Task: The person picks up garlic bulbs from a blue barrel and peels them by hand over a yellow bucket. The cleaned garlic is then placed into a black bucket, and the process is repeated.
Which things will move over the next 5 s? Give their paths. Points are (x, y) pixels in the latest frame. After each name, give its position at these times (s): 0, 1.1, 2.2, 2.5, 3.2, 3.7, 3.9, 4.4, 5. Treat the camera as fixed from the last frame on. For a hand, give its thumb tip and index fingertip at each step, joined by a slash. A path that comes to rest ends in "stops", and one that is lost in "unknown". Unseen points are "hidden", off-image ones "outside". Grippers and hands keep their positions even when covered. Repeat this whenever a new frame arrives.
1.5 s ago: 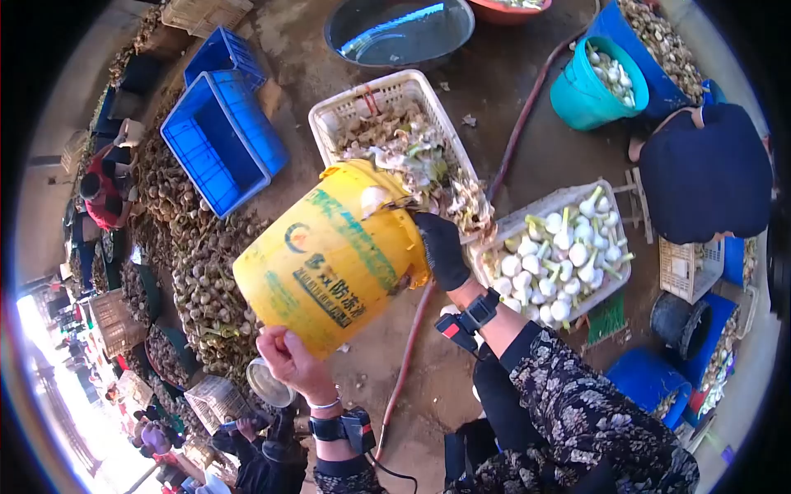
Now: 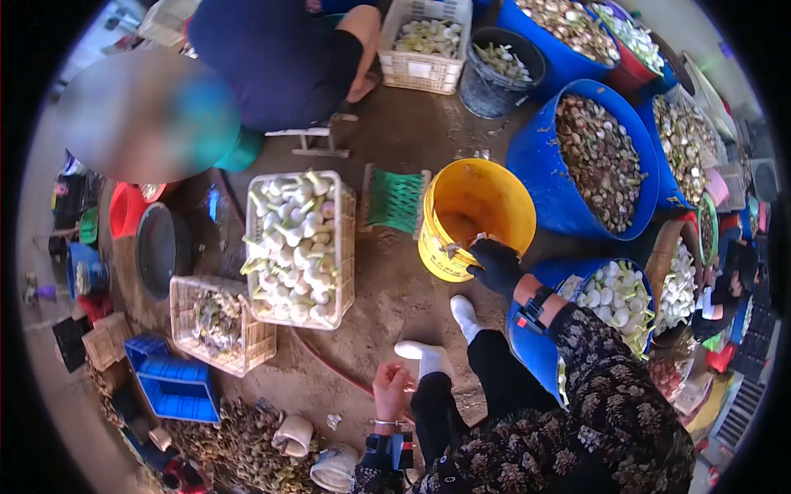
yellow plastic bucket: (476, 220) (492, 179) stops
left hand: (404, 369)/(402, 364) (468, 281)/(467, 277) (538, 126)/(538, 129) (544, 123)/(546, 123) (514, 167)/(519, 167) (486, 155)/(488, 155) (507, 140)/(510, 139) (550, 142)/(559, 138) (545, 138)/(561, 137)
right hand: (471, 270)/(473, 255) (533, 217)/(529, 211) (562, 160)/(565, 161) (560, 158)/(564, 159) (557, 162)/(562, 168) (558, 268)/(558, 269) (489, 306)/(488, 306) (468, 260)/(468, 260) (489, 270)/(489, 270)

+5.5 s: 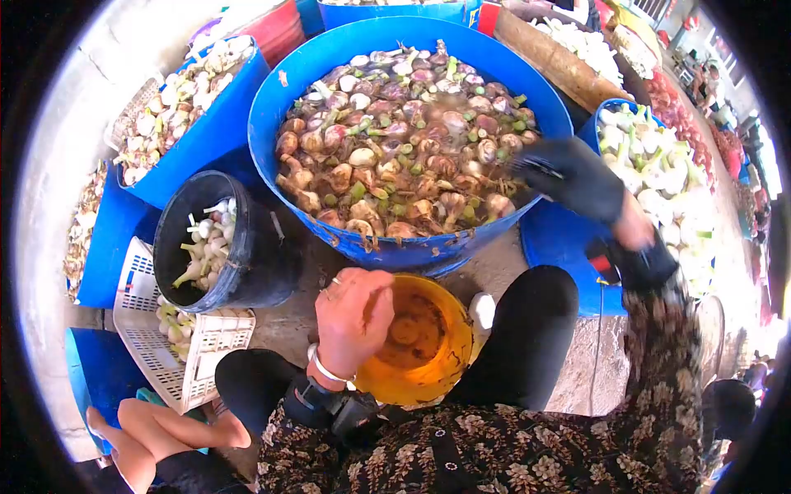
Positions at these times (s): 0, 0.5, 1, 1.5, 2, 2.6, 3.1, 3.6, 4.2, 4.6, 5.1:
garlic bulb with pale stem: hidden hidden (377, 346) (367, 355) (382, 353) (394, 360) (406, 349) (413, 343) (415, 341) (414, 351) (394, 370)
left hand: (386, 291)/(387, 280) (362, 349)/(363, 340) (389, 362)/(374, 328) (356, 361)/(363, 332) (380, 357)/(381, 327) (370, 349)/(407, 332) (410, 352)/(397, 332) (388, 334)/(416, 323) (424, 351)/(417, 330) (426, 350)/(416, 331) (403, 374)/(382, 344)
right hand: (528, 176)/(520, 168) (447, 177)/(444, 168) (384, 328)/(384, 327) (386, 358)/(367, 347) (400, 361)/(382, 353) (413, 348)/(399, 336) (411, 345)/(404, 338) (422, 322)/(415, 322) (426, 314)/(418, 317) (430, 280)/(424, 284) (423, 355)/(407, 347)

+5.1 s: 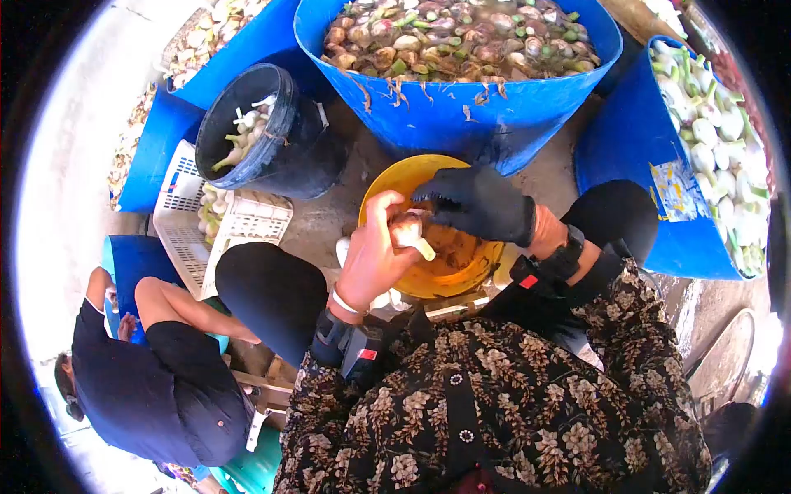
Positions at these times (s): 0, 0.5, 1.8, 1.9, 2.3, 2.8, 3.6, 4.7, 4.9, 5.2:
garlic bulb with pale stem: (405, 231) (404, 231) (399, 205) (396, 205) (399, 206) (391, 203) (397, 222) (398, 207) (401, 206) (403, 218)
left hand: (415, 240)/(396, 196) (412, 245)/(402, 206) (391, 205)/(405, 189) (388, 204)/(398, 188) (403, 206)/(394, 192) (390, 205)/(393, 193) (378, 211)/(407, 195) (386, 210)/(394, 186) (376, 208)/(408, 182) (394, 220)/(396, 190)
right hand: (438, 214)/(422, 201) (439, 226)/(434, 218) (436, 188)/(435, 180) (432, 195)/(431, 187) (416, 219)/(425, 211) (415, 214)/(423, 209) (428, 194)/(422, 182) (417, 211)/(417, 199) (428, 192)/(428, 179) (428, 212)/(433, 203)

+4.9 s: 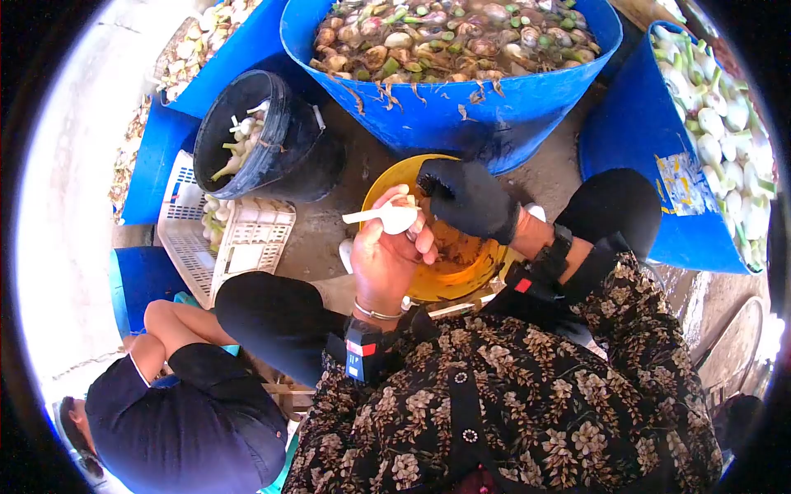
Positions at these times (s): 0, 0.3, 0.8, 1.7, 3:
garlic bulb with pale stem: (398, 216) (400, 227) (402, 221) (399, 239) (392, 234)
left hand: (372, 220)/(404, 189) (391, 230)/(392, 198) (401, 231)/(398, 201) (396, 260)/(384, 214) (367, 215)/(415, 220)
right hand: (426, 198)/(425, 184) (426, 221)/(431, 210) (424, 224)/(429, 209) (412, 225)/(401, 215) (420, 191)/(421, 177)

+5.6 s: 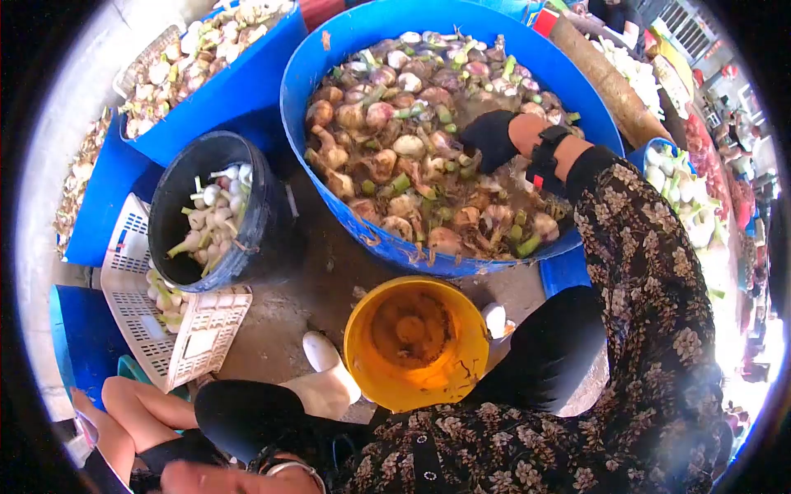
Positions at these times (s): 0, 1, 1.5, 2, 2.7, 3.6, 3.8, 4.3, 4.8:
garlic bulb with green stem: hidden (404, 337) (389, 352) (408, 351) (421, 366) (422, 344) (422, 348) (412, 331) (417, 360)
right hand: (490, 174)/(468, 149) (412, 357)/(407, 337) (411, 350)/(400, 333) (428, 357)/(411, 339) (450, 364)/(428, 347) (429, 329)/(429, 321) (426, 330)/(426, 320) (427, 319)/(427, 311) (434, 347)/(422, 333)

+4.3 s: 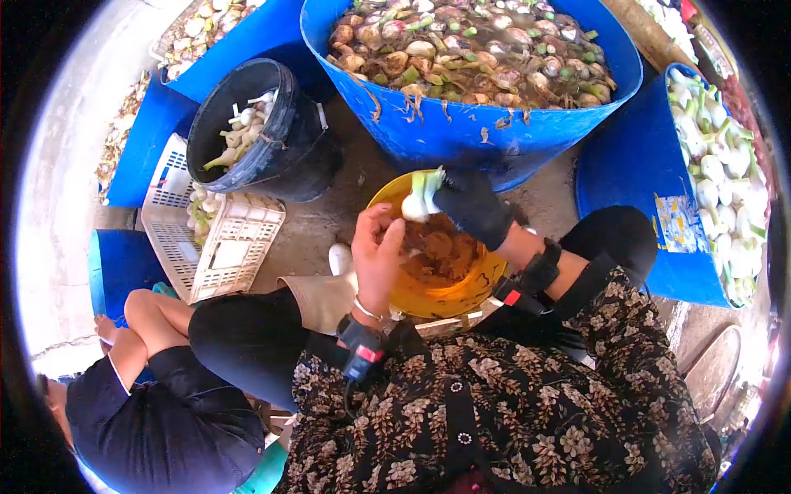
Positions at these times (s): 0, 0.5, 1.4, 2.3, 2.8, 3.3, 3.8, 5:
garlic bulb with green stem: (417, 205) (416, 230) (400, 216) (417, 232) (317, 189) hidden hidden hidden
garlic bulb with purplish brown skin: hidden hidden hidden hidden hidden (393, 232) (411, 221) (417, 240)
left hand: (404, 224)/(395, 208) (400, 229)/(404, 216) (396, 236)/(388, 222) (405, 251)/(407, 241) (298, 206)/(295, 192) (374, 217)/(382, 207) (378, 219)/(418, 205) (387, 217)/(423, 254)
right hand: (431, 190)/(433, 187) (435, 217)/(425, 205) (405, 234)/(410, 196) (432, 188)/(431, 176) (433, 226)/(441, 226) (411, 212)/(404, 213) (433, 211)/(418, 203) (430, 239)/(416, 218)

